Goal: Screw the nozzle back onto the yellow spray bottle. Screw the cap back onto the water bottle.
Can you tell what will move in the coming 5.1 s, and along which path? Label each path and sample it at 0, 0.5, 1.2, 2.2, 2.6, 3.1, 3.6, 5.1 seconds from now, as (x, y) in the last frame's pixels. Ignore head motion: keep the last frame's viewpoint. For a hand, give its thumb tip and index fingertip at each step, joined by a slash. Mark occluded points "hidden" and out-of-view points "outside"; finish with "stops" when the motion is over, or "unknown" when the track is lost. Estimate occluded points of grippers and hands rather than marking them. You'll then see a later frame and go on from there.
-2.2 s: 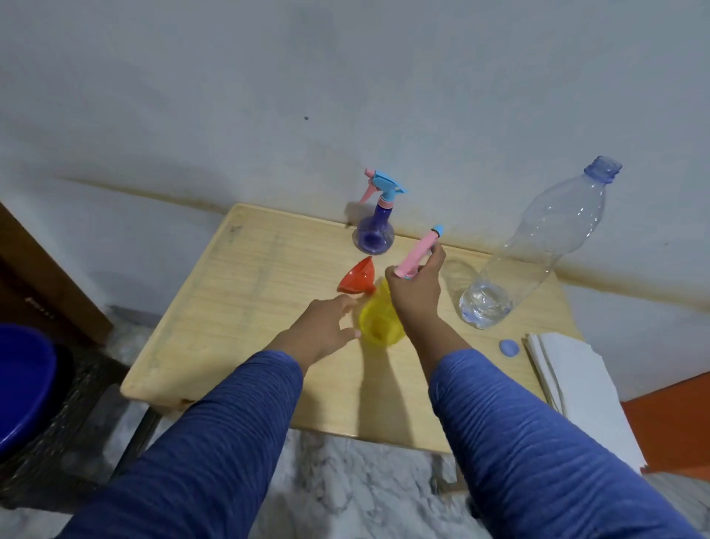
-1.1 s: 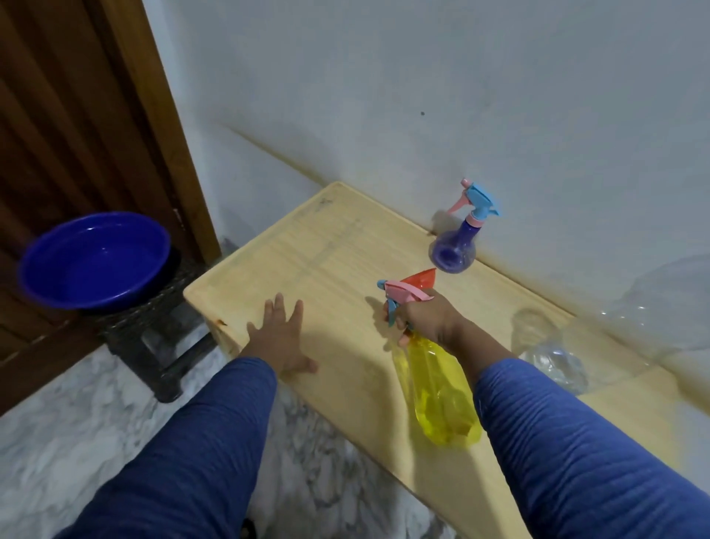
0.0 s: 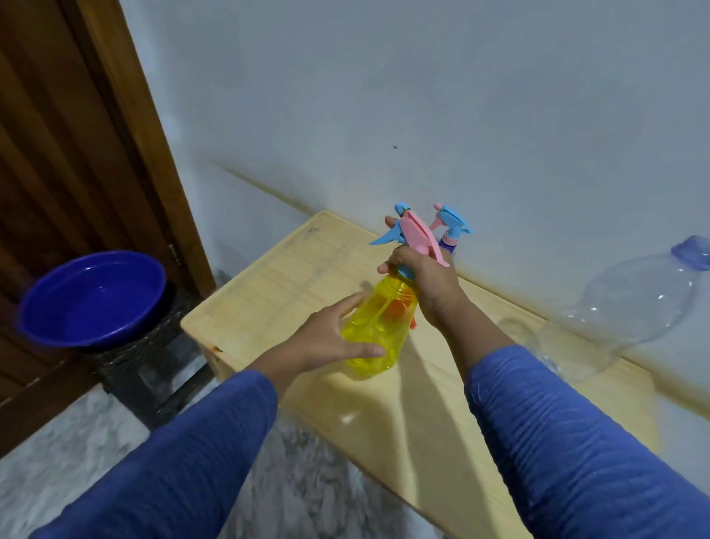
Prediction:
yellow spray bottle: (387, 310) (386, 243) (376, 210) (374, 218) stops
clear plastic water bottle: (616, 311) (616, 311) (616, 311) (616, 311) (616, 311) (616, 311) (616, 311) (613, 327)
left hand: (387, 350)/(375, 293) (398, 278)/(373, 233) (376, 236)/(370, 205) (370, 245)/(357, 210) (348, 243)/(340, 234) (362, 237)/(352, 224) (435, 362)/(419, 334) (627, 347)/(603, 264)
right hand: (390, 258)/(387, 231) (373, 225)/(394, 208) (371, 198)/(383, 193) (364, 225)/(395, 213) (380, 239)/(389, 246) (411, 237)/(410, 237) (512, 389)/(525, 380) (658, 377)/(659, 361)

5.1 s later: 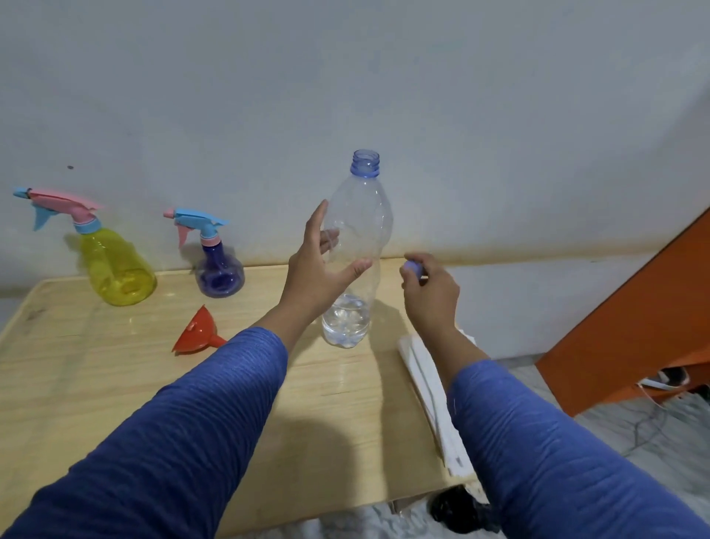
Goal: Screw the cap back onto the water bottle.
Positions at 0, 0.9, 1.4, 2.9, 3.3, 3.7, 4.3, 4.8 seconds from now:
blue bottle cap: (413, 269) (375, 149) (377, 144) (380, 154) (384, 151) (380, 154) (364, 162) (358, 164)
left hand: (374, 261)/(326, 201) (372, 261)/(331, 196) (370, 259)/(327, 195) (372, 262)/(329, 198) (374, 259)/(330, 196) (372, 281)/(317, 209) (237, 363)/(236, 303) (212, 334)/(215, 308)
right hand: (406, 268)/(402, 255) (365, 161)/(349, 148) (348, 163)/(359, 148) (361, 163)/(357, 145) (362, 161)/(363, 147) (344, 252)/(390, 211) (332, 267)/(367, 244) (330, 267)/(369, 246)

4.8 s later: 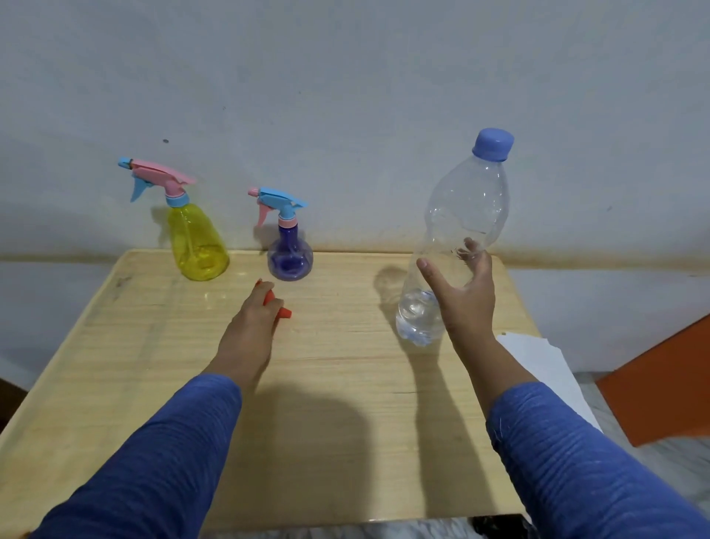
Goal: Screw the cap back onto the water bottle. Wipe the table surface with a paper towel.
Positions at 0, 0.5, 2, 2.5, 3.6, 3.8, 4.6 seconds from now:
clear plastic water bottle: (456, 239) (454, 240) (426, 173) (424, 175) (419, 185) stops
blue bottle cap: (493, 144) (488, 144) (450, 91) stops
red funnel: (274, 304) (273, 299) (364, 252) (360, 259) (354, 263) stops
left hand: (284, 318)/(288, 293) (291, 314)/(266, 276) (374, 274)/(349, 245) (374, 280)/(337, 248) (443, 286)/(433, 266) (508, 339)/(485, 314) (516, 420)/(526, 407)
right hand: (420, 260)/(460, 240) (418, 258)/(457, 242) (399, 201)/(429, 183) (393, 224)/(445, 190) (556, 323)/(579, 329) (584, 372)/(587, 379) (543, 464)/(549, 448)

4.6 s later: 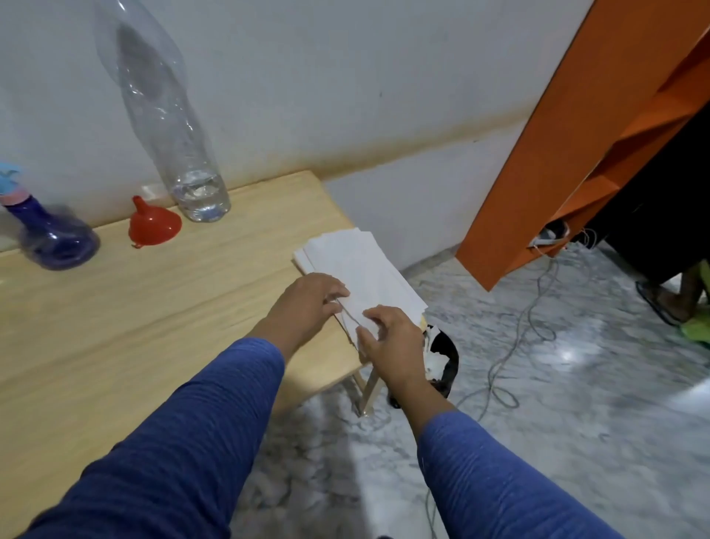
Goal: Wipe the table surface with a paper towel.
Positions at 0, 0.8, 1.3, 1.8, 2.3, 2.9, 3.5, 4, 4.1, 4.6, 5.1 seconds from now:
white paper towel: (366, 283) (364, 276) (232, 234) (177, 239) (195, 263) (142, 274) outside outside outside (4, 393) (202, 327)
left hand: (338, 304)/(345, 291) (314, 237)/(321, 241) (191, 212)/(198, 211) (161, 251)/(168, 249) (171, 261)/(175, 256) (139, 286)/(122, 258) outside outside outside outside (193, 350)/(175, 321)
right hand: (360, 328)/(365, 314) (380, 246)/(375, 240) (270, 214)/(261, 208) (234, 241)/(224, 241) (212, 248)/(222, 242) (155, 280)/(161, 251) outside outside outside (27, 398)/(27, 361) (222, 334)/(219, 304)

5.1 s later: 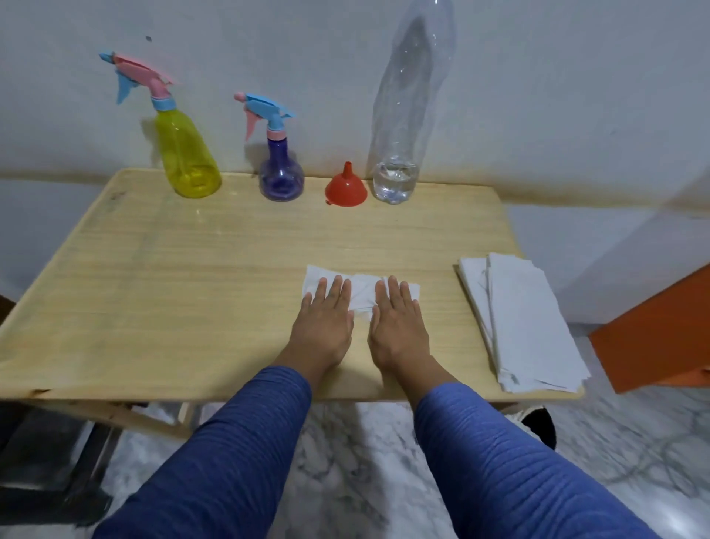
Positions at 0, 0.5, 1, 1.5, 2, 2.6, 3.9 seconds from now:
white paper towel: (363, 291) (355, 317) (162, 321) (131, 353) (237, 378) (444, 327) (560, 419)
left hand: (350, 308)/(344, 276) (339, 335)/(333, 299) (141, 340)/(144, 304) (113, 374)/(112, 334) (202, 389)/(215, 376) (414, 315)/(413, 319) (552, 412)/(546, 408)
right hand: (378, 305)/(382, 278) (366, 336)/(379, 306) (171, 339)/(192, 306) (146, 371)/(166, 332) (275, 387)/(268, 364) (484, 329)/(474, 335) (581, 427)/(573, 429)

